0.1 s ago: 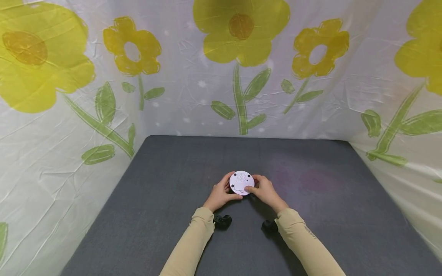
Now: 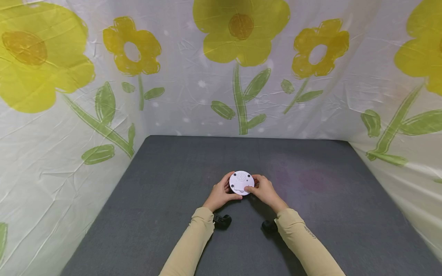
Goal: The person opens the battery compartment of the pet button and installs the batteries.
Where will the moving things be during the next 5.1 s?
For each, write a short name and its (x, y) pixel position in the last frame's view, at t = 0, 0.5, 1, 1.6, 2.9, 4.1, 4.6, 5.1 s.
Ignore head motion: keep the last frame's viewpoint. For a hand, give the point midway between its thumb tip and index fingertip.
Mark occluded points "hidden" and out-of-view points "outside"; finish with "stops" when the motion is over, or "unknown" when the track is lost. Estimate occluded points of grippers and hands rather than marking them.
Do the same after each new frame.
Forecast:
round blue and white pet button: (241, 183) (241, 183) (241, 183) (242, 183) (245, 175) (247, 180) stops
left hand: (234, 183) (234, 184) (235, 184) (235, 188) (234, 173) (239, 179) stops
right hand: (244, 182) (244, 182) (244, 182) (245, 183) (248, 172) (249, 178) stops

